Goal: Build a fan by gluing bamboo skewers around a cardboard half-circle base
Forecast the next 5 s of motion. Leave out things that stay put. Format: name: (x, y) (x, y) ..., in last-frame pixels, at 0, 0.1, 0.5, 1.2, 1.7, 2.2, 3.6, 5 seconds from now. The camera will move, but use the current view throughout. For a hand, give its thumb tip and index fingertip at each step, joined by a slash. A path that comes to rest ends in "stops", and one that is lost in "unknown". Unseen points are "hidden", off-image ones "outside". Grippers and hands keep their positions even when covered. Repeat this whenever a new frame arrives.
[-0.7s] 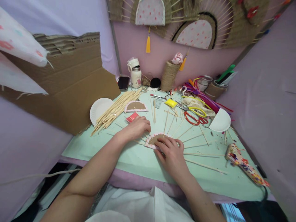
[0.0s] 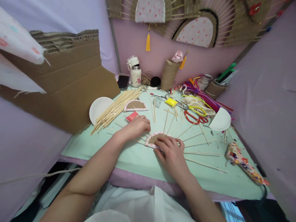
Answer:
left hand: (146, 128)/(148, 134) (146, 128)/(149, 134) (144, 118)/(146, 120) (114, 101)/(116, 100) (98, 101)/(98, 98) (108, 101)/(108, 98) (125, 108)/(130, 109) (133, 114)/(140, 117)
right hand: (157, 146)/(155, 144) (157, 146)/(155, 144) (159, 144)/(157, 143) (174, 144)/(171, 143) (175, 145)/(173, 144) (174, 145)/(172, 144) (174, 145)/(172, 144) (169, 144)/(167, 144)

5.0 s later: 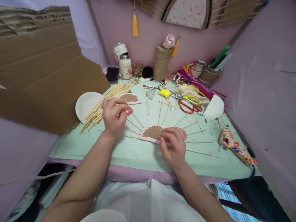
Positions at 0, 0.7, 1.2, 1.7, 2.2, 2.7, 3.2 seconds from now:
left hand: (123, 108)/(130, 110) (117, 105)/(121, 105) (116, 110)/(125, 108) (122, 108)/(127, 105) (139, 105)/(139, 107) (142, 104)/(141, 108) (141, 104)/(140, 105)
right hand: (163, 136)/(160, 136) (169, 137)/(165, 139) unknown

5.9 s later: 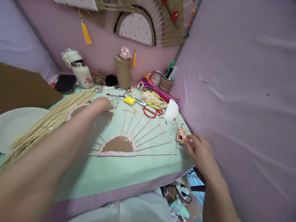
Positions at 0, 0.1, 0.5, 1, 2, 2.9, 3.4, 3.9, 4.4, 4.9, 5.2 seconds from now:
floral-patterned hot glue gun: (184, 138) (186, 139) (185, 137) (180, 131) (120, 135) (117, 136) (118, 137) (117, 138) (112, 140) (172, 130) (190, 137)
bamboo skewer: hidden (108, 109) (100, 98) (101, 108) (87, 104) (87, 103) (88, 103) (88, 103) (89, 103) (105, 114) (112, 117)
right hand: (186, 141)/(185, 137) (189, 147)/(189, 139) (188, 142)/(188, 136) (172, 139)/(175, 144) (114, 137)/(132, 145) (111, 137)/(128, 145) (113, 140)/(130, 148) (114, 141)/(130, 150) (110, 144)/(129, 150) (169, 135)/(176, 145) (189, 141)/(191, 143)

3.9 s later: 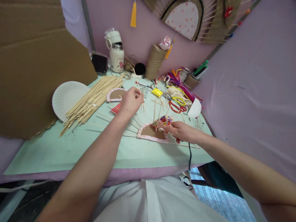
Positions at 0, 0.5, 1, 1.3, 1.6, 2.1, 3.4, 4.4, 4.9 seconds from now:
floral-patterned hot glue gun: (164, 123) (164, 124) (215, 124) (217, 134) (210, 135) (207, 135) (215, 139) stops
bamboo skewer: (139, 86) (140, 87) (148, 100) (150, 104) (150, 105) stops
left hand: (142, 95)/(141, 95) (142, 96)/(141, 96) (150, 104)/(149, 104) (151, 108)/(151, 109) (150, 108)/(150, 111) (150, 110)/(150, 114) (148, 111)/(148, 116) stops
right hand: (160, 125)/(169, 135) (159, 127)/(171, 136) (207, 128)/(210, 138) (215, 138)/(214, 140) (208, 138)/(209, 136) (206, 138)/(208, 133) (152, 147)/(151, 141) (153, 149)/(151, 145) (150, 157)/(147, 156)

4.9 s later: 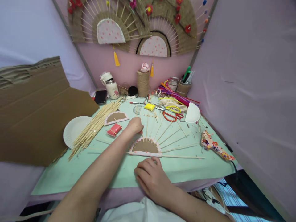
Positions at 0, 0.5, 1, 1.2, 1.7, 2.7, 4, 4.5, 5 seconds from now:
right hand: (138, 175)/(136, 174) (137, 175)/(135, 174) (137, 174)/(136, 174) (138, 174)/(136, 173) (138, 174)/(136, 173) (136, 175)/(136, 166) stops

